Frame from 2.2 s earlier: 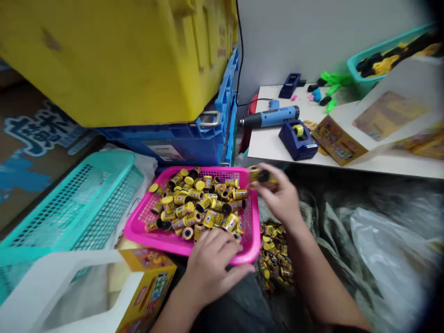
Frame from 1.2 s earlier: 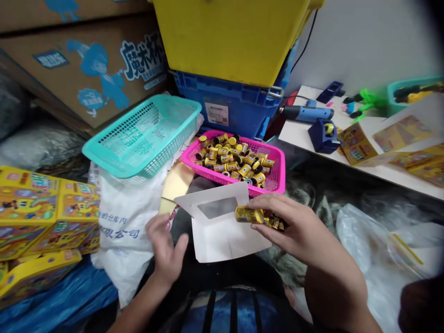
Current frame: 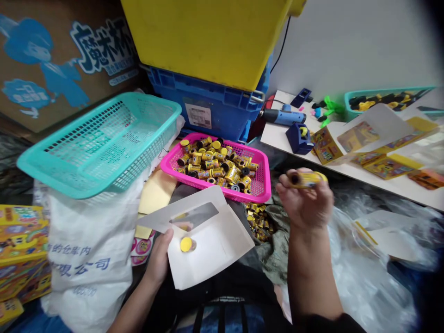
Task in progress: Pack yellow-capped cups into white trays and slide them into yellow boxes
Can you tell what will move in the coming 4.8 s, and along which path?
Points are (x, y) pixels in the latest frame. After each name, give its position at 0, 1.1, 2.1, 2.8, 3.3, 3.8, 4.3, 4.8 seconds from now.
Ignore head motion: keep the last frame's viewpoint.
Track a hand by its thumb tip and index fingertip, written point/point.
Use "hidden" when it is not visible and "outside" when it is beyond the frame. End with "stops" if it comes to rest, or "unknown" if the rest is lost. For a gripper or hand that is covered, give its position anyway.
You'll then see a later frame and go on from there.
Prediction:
yellow-capped cup: (307, 179) (287, 205) (282, 210) (208, 241) (193, 241) (196, 245) (194, 243) (194, 241)
yellow-capped cup: hidden hidden hidden hidden hidden (234, 169) (211, 238) (204, 235)
left hand: (174, 226)/(187, 228) (180, 225)/(191, 225) (183, 225)/(192, 226) (181, 229)/(195, 232) (174, 226)/(189, 230) (175, 230)/(193, 228) (177, 228)/(199, 222) (176, 227)/(197, 223)
right hand: (308, 178)/(290, 171) (287, 207)/(285, 199) (276, 205)/(272, 210) (209, 251)/(205, 240) (219, 222)/(222, 228) (233, 178)/(233, 166) (215, 237)/(204, 236) (247, 181)/(238, 181)

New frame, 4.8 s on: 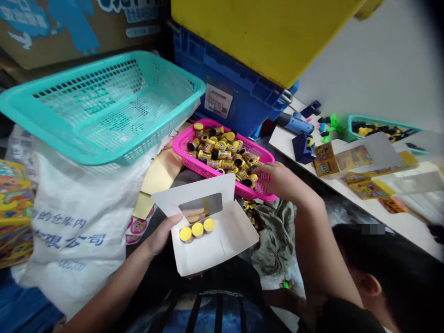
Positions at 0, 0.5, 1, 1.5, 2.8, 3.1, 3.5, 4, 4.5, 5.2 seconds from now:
yellow-capped cup: hidden (260, 199) (221, 219) (220, 219) (219, 220) (217, 220) (217, 221) (216, 221) (219, 220) hidden
yellow-capped cup: hidden hidden hidden (257, 170) (229, 215) (228, 215) (227, 214) (227, 217) (229, 216) (226, 213)
yellow-capped cup: hidden hidden hidden hidden (239, 146) (232, 237) (200, 243) (187, 251) stops
yellow-capped cup: hidden hidden hidden hidden hidden hidden hidden hidden (237, 160) (206, 239)
right hand: (260, 179)/(250, 177) (256, 207)/(246, 197) (220, 224)/(211, 220) (258, 178)/(253, 173) (236, 149)/(233, 144) (232, 251)/(221, 232) (204, 248)/(188, 241) (234, 167)/(240, 178) (234, 165)/(229, 155) (210, 249)/(194, 246)

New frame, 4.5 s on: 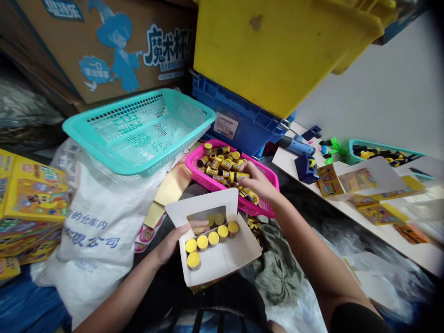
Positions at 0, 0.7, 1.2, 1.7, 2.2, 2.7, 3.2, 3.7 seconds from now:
yellow display box with white interior and window lid: (214, 240) (212, 231) (209, 228) (212, 240) (209, 232) (213, 240) (213, 236) (207, 236)
yellow-capped cup: (241, 176) (211, 249) (204, 254) stops
yellow-capped cup: hidden hidden hidden (242, 175) (233, 235) (217, 252) stops
yellow-capped cup: hidden hidden hidden hidden hidden hidden (243, 174) (227, 244)
right hand: (238, 180)/(234, 171) (214, 259)/(199, 254) (209, 267)/(200, 253) (243, 181)/(237, 174) (240, 244)/(222, 235) (239, 210)/(243, 214) (242, 178)/(236, 171) (226, 261)/(218, 244)

